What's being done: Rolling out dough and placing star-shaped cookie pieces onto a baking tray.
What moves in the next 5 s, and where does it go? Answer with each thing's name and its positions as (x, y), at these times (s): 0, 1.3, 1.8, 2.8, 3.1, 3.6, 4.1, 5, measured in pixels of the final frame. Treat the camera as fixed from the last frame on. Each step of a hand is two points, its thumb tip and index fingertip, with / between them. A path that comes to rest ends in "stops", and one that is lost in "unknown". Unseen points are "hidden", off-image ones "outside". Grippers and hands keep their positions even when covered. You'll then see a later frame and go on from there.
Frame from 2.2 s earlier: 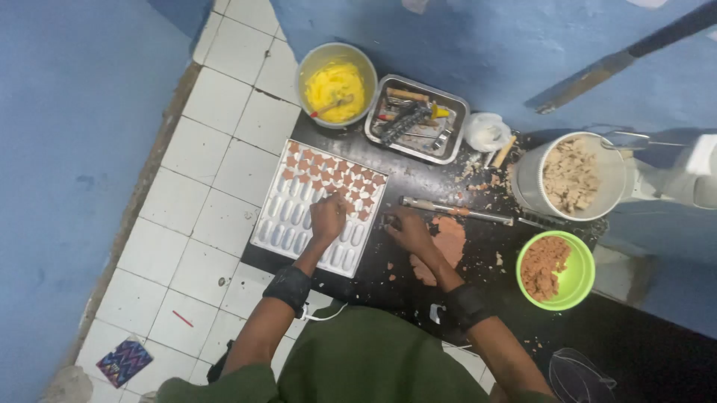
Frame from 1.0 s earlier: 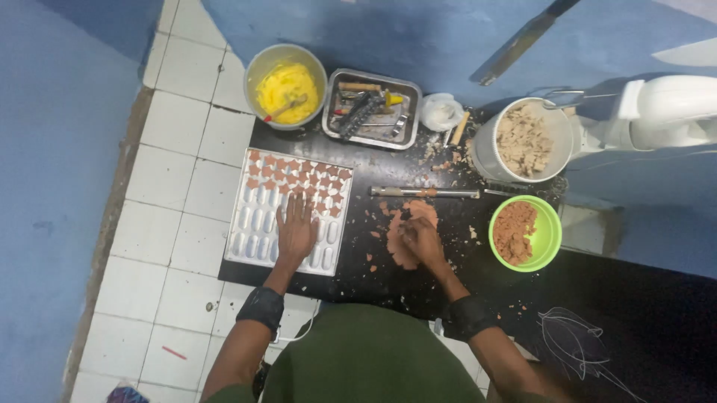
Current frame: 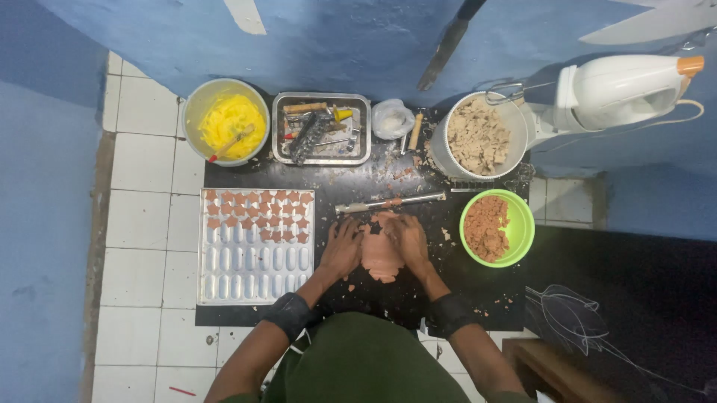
small metal star cookie cutter: (391, 227) (389, 228) (386, 231) (411, 260) (408, 254) (410, 259) (391, 248) (310, 247)
star-shaped dough piece: hidden hidden hidden hidden hidden hidden (386, 234) (257, 229)
left hand: (358, 247)/(360, 234) (354, 247)/(355, 234) (361, 242)/(359, 225) (381, 234)/(386, 221) (383, 229)/(386, 223) (384, 230)/(387, 221) (388, 230)/(384, 224) (257, 232)/(255, 229)
right hand: (390, 232)/(389, 223) (391, 231)/(388, 221) (386, 236)/(385, 225) (405, 266)/(405, 253) (404, 259)/(403, 248) (404, 262)/(404, 250) (393, 254)/(392, 228) (306, 251)/(303, 238)

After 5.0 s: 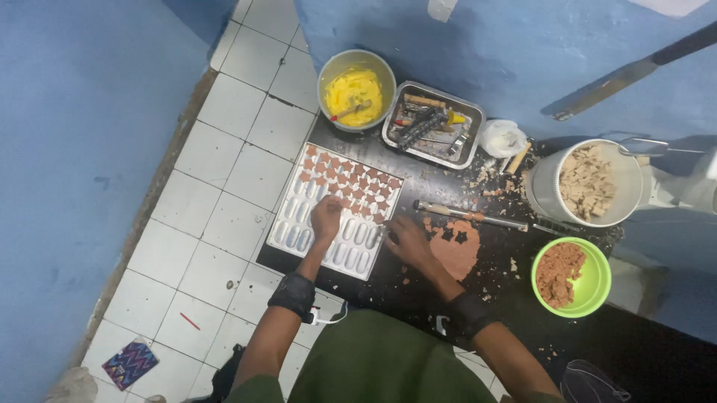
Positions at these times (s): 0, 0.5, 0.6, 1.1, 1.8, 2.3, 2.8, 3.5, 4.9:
small metal star cookie cutter: (390, 235) (382, 236) (385, 238) (409, 249) (486, 265) (483, 258) (489, 254) (484, 256) (476, 249)
left hand: (340, 205)/(339, 201) (327, 201)/(324, 193) (325, 206)/(324, 197) (349, 222)/(346, 207) (446, 270)/(451, 265) (448, 274)/(451, 267) (447, 277)/(451, 268) (448, 269)/(453, 257) (438, 254)/(442, 242)
right hand: (385, 238)/(386, 225) (379, 241)/(377, 224) (381, 243)/(382, 229) (404, 254)/(406, 240) (482, 269)/(485, 258) (481, 261)/(481, 252) (480, 260)/(480, 253) (481, 263)/(488, 250) (473, 249)/(479, 244)

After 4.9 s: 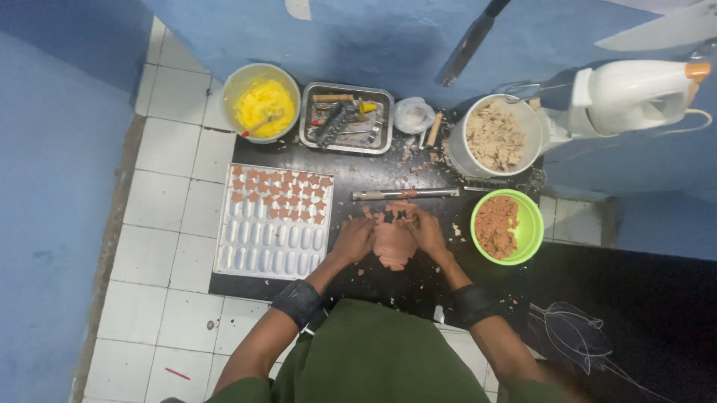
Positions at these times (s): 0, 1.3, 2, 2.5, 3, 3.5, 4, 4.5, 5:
small metal star cookie cutter: (408, 222) (320, 224) (351, 227) (435, 229) (432, 227) (392, 230) (386, 226) stops
star-shaped dough piece: (373, 221) (259, 207) (258, 206) (265, 209) stops
left hand: (372, 235)/(373, 223) (260, 210)/(260, 206) (263, 224)/(261, 209) (372, 242)/(378, 225) (398, 270)/(396, 235) (378, 255)/(372, 235) (372, 252)/(371, 233) (376, 253)/(381, 231) (380, 249)/(380, 227)
right hand: (405, 222)/(410, 216) (320, 227)/(318, 219) (349, 233)/(347, 224) (436, 233)/(434, 215) (427, 232)/(433, 218) (392, 235)/(388, 226) (387, 230)/(385, 222) (386, 226)/(389, 208) (387, 226)/(386, 208)

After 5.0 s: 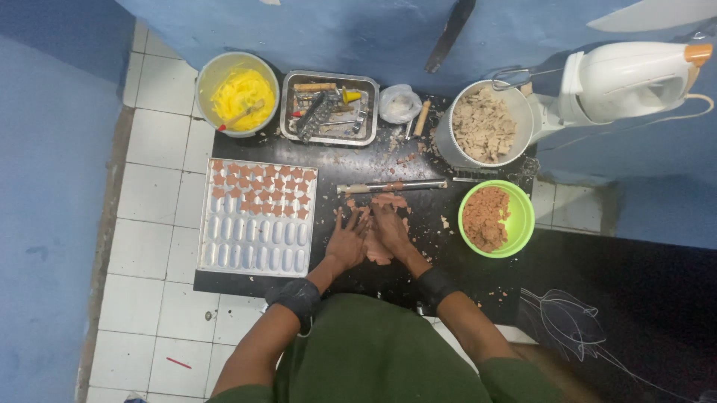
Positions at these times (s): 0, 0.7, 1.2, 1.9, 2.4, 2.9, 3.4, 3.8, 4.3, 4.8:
small metal star cookie cutter: (375, 217) (369, 220) (388, 226) (376, 230) (371, 231) (370, 235) (370, 233) (371, 234) (371, 225) (385, 223)
left hand: (366, 245)/(367, 223) (355, 229)/(352, 218) (349, 239)/(353, 224) (365, 245)/(364, 232) (368, 236)/(365, 223) (369, 238)/(362, 229) (366, 246)/(363, 226) (370, 240)/(369, 226) (371, 229)/(369, 221) (366, 222)/(359, 215)
right hand: (374, 221)/(372, 203) (370, 224)/(373, 204) (386, 222)/(391, 214) (378, 238)/(375, 222) (372, 233)/(372, 218) (371, 237)/(374, 220) (369, 232)/(376, 217) (371, 231)/(375, 216) (374, 231)/(374, 214) (386, 231)/(386, 215)

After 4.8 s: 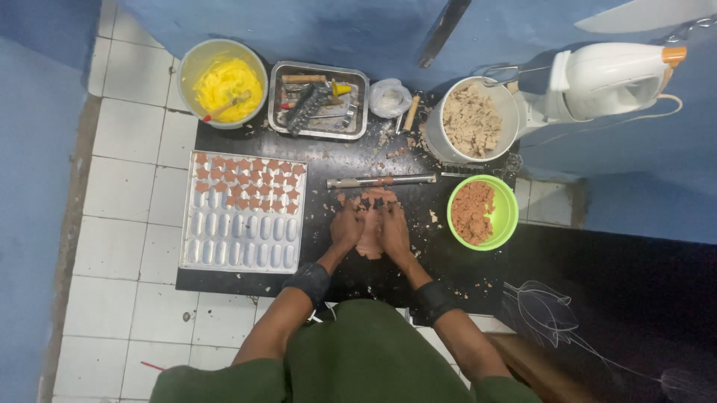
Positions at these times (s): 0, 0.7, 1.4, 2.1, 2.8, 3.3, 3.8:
small metal star cookie cutter: (381, 216) (340, 219) (307, 230) (356, 229) (378, 222) (378, 220) (377, 217)
star-shaped dough piece: (357, 213) (262, 210) (216, 198) (221, 200) (227, 202) stops
left hand: (362, 216)/(354, 208) (272, 215)/(271, 211) (227, 203)/(224, 193) (298, 226)/(302, 217) (352, 243)/(356, 229) (366, 255)/(372, 231) (359, 246)/(371, 218)
right hand: (382, 224)/(382, 208) (339, 223)/(334, 212) (304, 233)/(303, 221) (354, 231)/(357, 216) (378, 225)/(381, 210) (380, 219)/(382, 210) (381, 224)/(380, 204)

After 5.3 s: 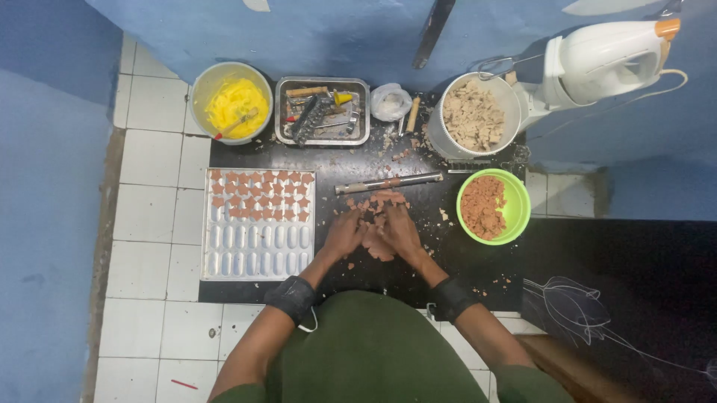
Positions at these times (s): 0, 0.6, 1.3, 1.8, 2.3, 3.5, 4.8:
small metal star cookie cutter: (379, 222) (358, 223) (241, 229) (258, 228) (268, 230) (401, 224) (403, 219)
star-shaped dough piece: (370, 222) (353, 221) (230, 228) (200, 206) (200, 210) (235, 213) (235, 213)
left hand: (365, 225)/(361, 215) (360, 222)/(365, 218) (248, 226)/(252, 226) (218, 213)/(219, 206) (221, 221)/(221, 216) (371, 246)/(376, 233) (382, 245)/(385, 228)
right hand: (379, 229)/(384, 211) (361, 232)/(358, 218) (245, 235)/(242, 223) (256, 235)/(257, 222) (271, 237)/(263, 226) (400, 225)/(403, 212) (405, 219)/(406, 211)

